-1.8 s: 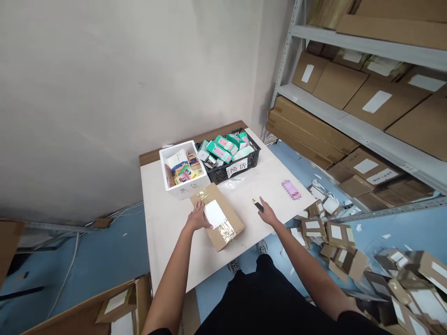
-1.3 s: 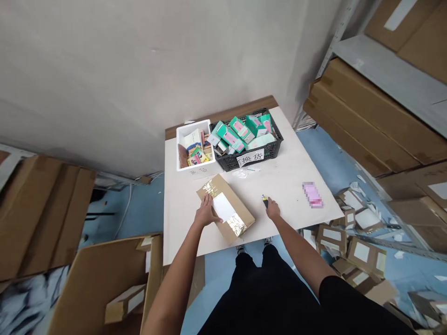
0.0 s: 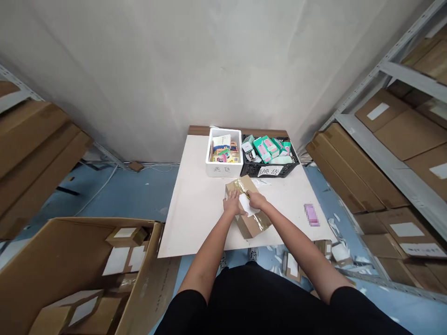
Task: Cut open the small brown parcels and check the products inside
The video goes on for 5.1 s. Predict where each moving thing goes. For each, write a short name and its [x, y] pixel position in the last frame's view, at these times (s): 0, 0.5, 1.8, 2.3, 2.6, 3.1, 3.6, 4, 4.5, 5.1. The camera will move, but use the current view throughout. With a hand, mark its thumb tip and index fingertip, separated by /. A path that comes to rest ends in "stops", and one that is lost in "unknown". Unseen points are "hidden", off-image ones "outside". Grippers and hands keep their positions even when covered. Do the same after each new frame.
small brown cardboard parcel: [248, 207] [250, 204] [250, 206] [250, 206] [251, 206] [250, 206] [249, 204] [251, 204] [251, 202] [258, 199]
black and yellow utility knife: [248, 196] [268, 229] [280, 203] [279, 200] [286, 209] [280, 203] [275, 201] [268, 179] [266, 190] [297, 217]
left hand: [248, 216]/[240, 190] [249, 214]/[241, 190] [261, 213]/[253, 199] [260, 212]/[253, 199] [260, 213]/[253, 199] [260, 213]/[253, 200] [243, 201]/[238, 193] [236, 204]/[232, 200] [247, 213]/[237, 204] [265, 215]/[260, 194]
right hand: [250, 204]/[246, 194] [276, 242]/[270, 231] [281, 204]/[281, 208] [281, 209]/[279, 206] [285, 210]/[287, 213] [280, 212]/[283, 212] [267, 207]/[275, 203] [260, 186]/[267, 182] [259, 202]/[265, 191] [295, 211]/[291, 211]

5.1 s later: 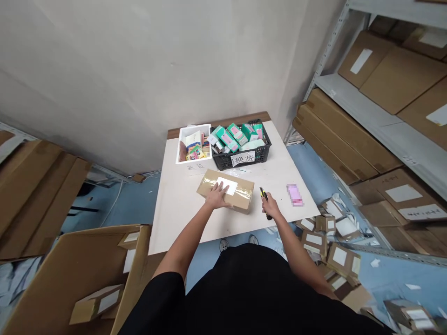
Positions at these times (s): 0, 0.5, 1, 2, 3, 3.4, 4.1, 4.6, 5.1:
small brown cardboard parcel: [226, 191] [233, 194] [233, 194] [232, 193] [245, 201] [241, 199] [222, 205] [189, 207] [196, 206]
black and yellow utility knife: [265, 203] [267, 194] [263, 193] [261, 187] [277, 185] [260, 194] [243, 207] [206, 214] [214, 211]
left hand: [233, 206]/[229, 185] [247, 204]/[234, 188] [248, 204]/[234, 188] [248, 204]/[234, 188] [253, 205]/[245, 196] [229, 206]/[225, 197] [208, 214]/[217, 220] [173, 206]/[171, 197] [188, 218]/[189, 195]
right hand: [263, 197]/[261, 197] [260, 189]/[263, 192] [264, 201]/[266, 201] [263, 193]/[263, 190] [266, 187]/[277, 186] [259, 186]/[258, 189] [237, 196]/[240, 202] [199, 205]/[201, 207] [207, 202]/[210, 205]

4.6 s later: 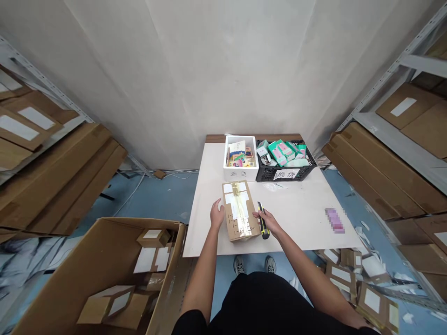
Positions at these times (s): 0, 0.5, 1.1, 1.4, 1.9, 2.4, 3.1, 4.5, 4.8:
small brown cardboard parcel: [240, 210] [246, 210] [249, 213] [248, 213] [249, 209] [254, 210] [248, 205] stops
black and yellow utility knife: [263, 221] [269, 219] [242, 189] [241, 190] [255, 207] [280, 230] hidden [283, 214] [282, 214]
left hand: [222, 206]/[219, 197] [238, 222]/[239, 198] [249, 223]/[243, 199] [249, 223]/[243, 199] [248, 222]/[243, 199] [251, 219]/[245, 199] [254, 207]/[249, 195] [257, 209]/[253, 197] [258, 209]/[253, 197]
right hand: [257, 210]/[256, 212] [263, 208]/[262, 212] [244, 192]/[242, 186] [242, 196]/[241, 187] [257, 219]/[254, 211] [282, 234]/[280, 225] unknown

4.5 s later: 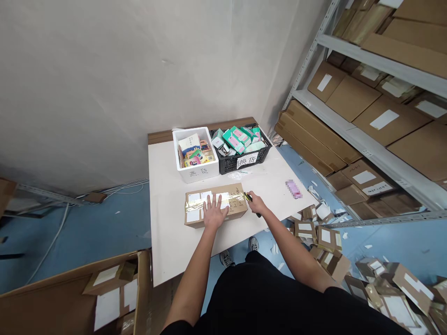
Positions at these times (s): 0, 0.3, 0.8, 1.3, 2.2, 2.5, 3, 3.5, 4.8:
black and yellow utility knife: [252, 203] [252, 203] [254, 210] [247, 201] [242, 196] [247, 181] [251, 183] [258, 198] [269, 204]
left hand: [227, 207]/[220, 195] [228, 207]/[220, 196] [228, 206]/[220, 196] [212, 198]/[208, 189] [217, 205]/[208, 198] [221, 201]/[215, 196] [219, 206]/[208, 198] [229, 203]/[223, 192] [229, 203]/[223, 193]
right hand: [248, 201]/[247, 195] [248, 202]/[246, 195] [251, 210]/[248, 203] [238, 209]/[249, 197] [232, 204]/[243, 190] [238, 189]/[247, 176] [242, 190]/[253, 179] [253, 193]/[252, 194] [264, 197]/[266, 201]

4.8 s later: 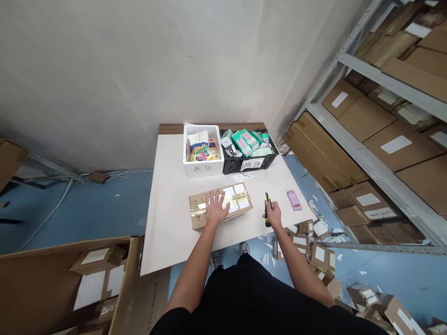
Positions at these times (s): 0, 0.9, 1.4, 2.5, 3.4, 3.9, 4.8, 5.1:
small brown cardboard parcel: [221, 206] [227, 204] [240, 204] [243, 203] [239, 206] [205, 206] [201, 199] [204, 199]
black and yellow utility knife: [267, 210] [270, 201] stops
translucent white wrapping sheet: hidden hidden hidden [248, 208] [248, 208] [248, 208] [201, 201] [205, 197]
left hand: [229, 202]/[224, 191] [233, 201]/[220, 189] [240, 194]/[232, 200] [231, 202]/[228, 202] [250, 231]/[243, 219] [214, 234]/[200, 214] [198, 231]/[192, 218] [199, 231]/[194, 218]
right hand: [265, 202]/[266, 207] [255, 202]/[252, 197] [256, 193]/[256, 188] [266, 196]/[263, 189] [255, 204]/[255, 194] [218, 200]/[217, 189] [193, 213]/[191, 203] unknown

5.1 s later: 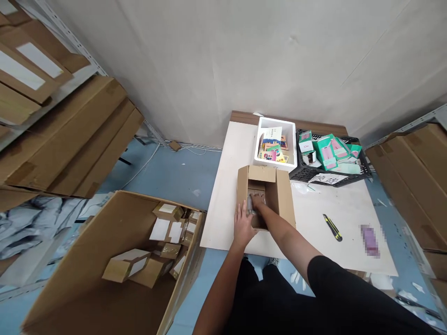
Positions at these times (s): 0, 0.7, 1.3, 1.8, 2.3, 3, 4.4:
small brown cardboard parcel: [264, 198] [250, 198] [240, 199] [236, 200] stops
translucent white wrapping sheet: [264, 197] [288, 196] [291, 204] [291, 206] [297, 208] [297, 217] [297, 217]
small flat peach product box with colorful picture: hidden hidden hidden hidden hidden [298, 212] [347, 209]
left hand: [259, 232]/[256, 217] [247, 229]/[239, 225] [253, 226]/[255, 209] [289, 232]/[292, 226] [294, 218]/[292, 212] [277, 222]/[272, 218] [340, 214]/[328, 199]

